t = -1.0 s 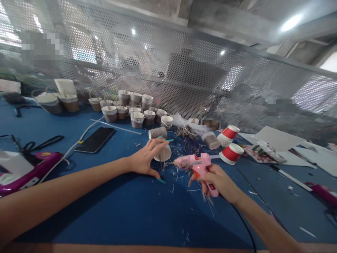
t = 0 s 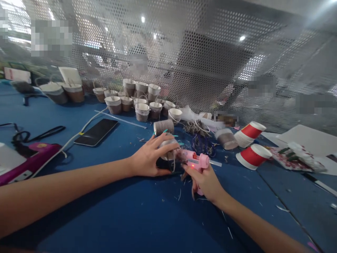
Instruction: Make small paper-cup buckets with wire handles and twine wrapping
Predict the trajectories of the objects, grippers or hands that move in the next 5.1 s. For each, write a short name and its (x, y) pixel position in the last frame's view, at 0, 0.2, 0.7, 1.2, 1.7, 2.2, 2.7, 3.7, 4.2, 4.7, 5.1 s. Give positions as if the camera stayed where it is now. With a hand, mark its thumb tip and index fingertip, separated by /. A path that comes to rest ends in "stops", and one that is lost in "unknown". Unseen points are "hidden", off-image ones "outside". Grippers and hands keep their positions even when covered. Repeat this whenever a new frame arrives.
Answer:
left hand: (169, 172)/(178, 145) (174, 175)/(172, 144) (169, 171)/(170, 165) (171, 170)/(169, 158) (171, 171)/(163, 159) stops
right hand: (182, 166)/(188, 174) (184, 165)/(189, 173) (184, 165)/(185, 167) (184, 166)/(184, 168) (182, 165)/(182, 166) (182, 167)/(184, 170) (182, 168)/(184, 171) (182, 167)/(181, 167) (182, 166)/(182, 171) stops

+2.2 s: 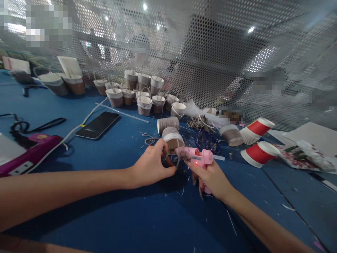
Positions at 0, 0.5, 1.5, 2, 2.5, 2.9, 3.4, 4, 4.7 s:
right hand: (186, 162)/(188, 165) (186, 163)/(187, 166) (186, 163)/(185, 163) (186, 162)/(185, 166) (186, 163)/(185, 168) (188, 165)/(186, 165) (186, 164)/(185, 168) (188, 167)/(188, 172) (187, 165)/(187, 169)

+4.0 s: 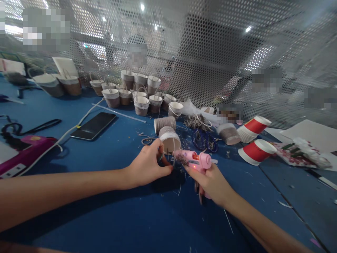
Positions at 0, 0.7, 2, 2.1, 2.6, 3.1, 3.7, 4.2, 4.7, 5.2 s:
pink hot glue gun: (197, 162) (195, 161) (191, 161) (191, 161) (192, 162) (194, 161) stops

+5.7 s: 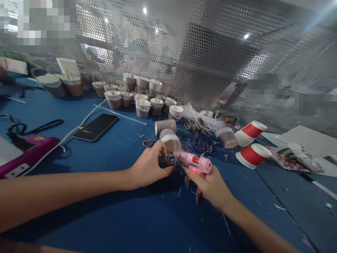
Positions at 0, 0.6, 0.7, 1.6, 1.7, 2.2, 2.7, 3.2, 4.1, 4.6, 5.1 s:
twine-wrapped paper-cup bucket with handle: (170, 142) (187, 145) (187, 145) (169, 140) stops
pink hot glue gun: (199, 165) (252, 180) (253, 180) (253, 190) stops
left hand: (172, 167)/(165, 156) (172, 168)/(170, 152) (173, 162)/(175, 147) (159, 144)/(168, 132) (157, 143)/(163, 129) (161, 144)/(169, 128) stops
right hand: (187, 169)/(193, 179) (240, 180)/(245, 189) (243, 181)/(248, 191) (188, 162)/(194, 169) (178, 161)/(185, 166) (178, 156)/(181, 170) (181, 154)/(181, 168) stops

